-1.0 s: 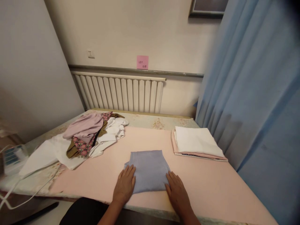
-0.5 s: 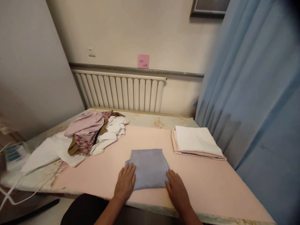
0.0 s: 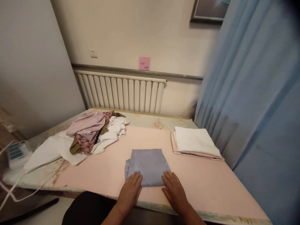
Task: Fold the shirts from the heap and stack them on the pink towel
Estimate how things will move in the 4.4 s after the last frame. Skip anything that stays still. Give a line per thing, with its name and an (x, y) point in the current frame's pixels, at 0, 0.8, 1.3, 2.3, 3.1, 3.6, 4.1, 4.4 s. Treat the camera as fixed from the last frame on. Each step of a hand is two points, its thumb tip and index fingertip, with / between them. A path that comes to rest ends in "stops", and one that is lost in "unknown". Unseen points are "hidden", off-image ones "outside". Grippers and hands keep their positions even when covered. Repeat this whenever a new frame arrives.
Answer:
blue ribbed shirt: (148, 167) (150, 167) (152, 185) (151, 190) (149, 162) (149, 166) stops
left hand: (138, 186)/(142, 177) (128, 172)/(134, 168) (139, 156)/(139, 158) unknown
right hand: (167, 186)/(162, 177) (173, 170)/(167, 168) (168, 155)/(167, 156) (167, 163)/(167, 163) (161, 133)/(161, 132) (166, 149)/(168, 145) (170, 176)/(169, 167) (171, 178)/(168, 171)

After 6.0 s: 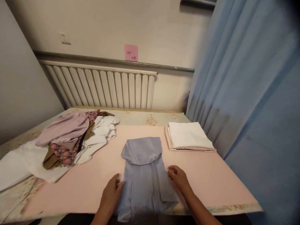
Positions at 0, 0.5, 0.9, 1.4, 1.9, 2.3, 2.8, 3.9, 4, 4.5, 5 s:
blue ribbed shirt: (145, 178) (145, 171) (143, 164) (144, 165) (144, 165) (144, 168) (144, 170) (141, 155) (141, 155) (142, 157) (139, 158)
left hand: (121, 181)/(118, 175) (127, 152)/(125, 156) (128, 135)/(129, 138) (124, 151)/(125, 153) (125, 178)/(127, 179) (123, 192)/(126, 187) (119, 191)/(118, 186) (123, 160)/(127, 159) stops
right hand: (169, 172)/(168, 170) (158, 149)/(159, 153) (154, 132)/(153, 133) (165, 149)/(164, 148) (163, 171)/(162, 170) (166, 177)/(164, 174) (169, 180)/(166, 174) (145, 131)/(144, 131) (145, 127)/(144, 128) (143, 128)/(142, 127) (128, 136)/(133, 133)

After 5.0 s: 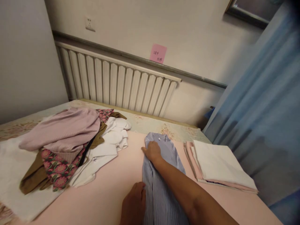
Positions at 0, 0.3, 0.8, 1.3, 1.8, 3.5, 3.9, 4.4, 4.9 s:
blue ribbed shirt: (159, 184) (159, 182) (157, 182) (157, 184) (165, 196) hidden (172, 202) (162, 189) (164, 193)
left hand: (141, 190)/(145, 187) (141, 191)/(146, 190) (141, 189)/(145, 190) (141, 190)/(146, 190) (142, 188)/(145, 188) (147, 190)/(151, 182) (157, 195)/(159, 192) (159, 196)/(152, 180) (159, 197)/(156, 185)
right hand: (143, 147)/(149, 145) (146, 139)/(148, 137) (146, 136)/(147, 134) (147, 140)/(144, 140) (159, 152)/(155, 149) unknown

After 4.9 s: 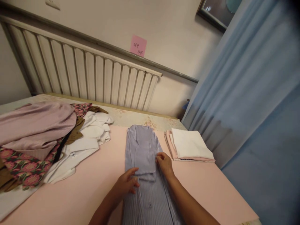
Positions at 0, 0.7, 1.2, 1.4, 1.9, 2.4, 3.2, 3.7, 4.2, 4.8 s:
blue ribbed shirt: (145, 175) (146, 177) (145, 178) (145, 182) (145, 182) (145, 182) (160, 213) (166, 215) (152, 181) (150, 176)
left hand: (139, 177)/(137, 169) (136, 174)/(137, 171) (130, 173)/(130, 172) (121, 176)/(121, 172) (124, 211)/(122, 213) outside/(124, 216) unknown
right hand: (157, 157)/(156, 155) (156, 169)/(153, 167) (160, 170)/(157, 168) (173, 173)/(171, 171) (180, 191)/(183, 199) (185, 216)/(176, 196) outside outside (173, 170)/(171, 162) (161, 188)/(160, 174)

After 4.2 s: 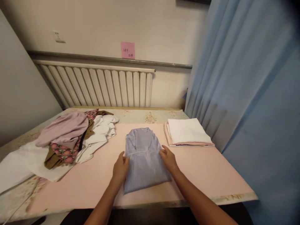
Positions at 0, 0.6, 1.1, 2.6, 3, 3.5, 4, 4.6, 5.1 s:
left hand: (129, 157)/(127, 153) (141, 167)/(139, 158) (138, 167)/(138, 160) (137, 168)/(138, 160) (128, 162)/(127, 158) (126, 160)/(127, 160) (122, 159)/(123, 159) (143, 167)/(142, 158) (143, 166)/(141, 157)
right hand: (160, 152)/(159, 147) (153, 166)/(152, 157) (168, 154)/(166, 153) (151, 166)/(149, 158) (151, 165)/(151, 157) stops

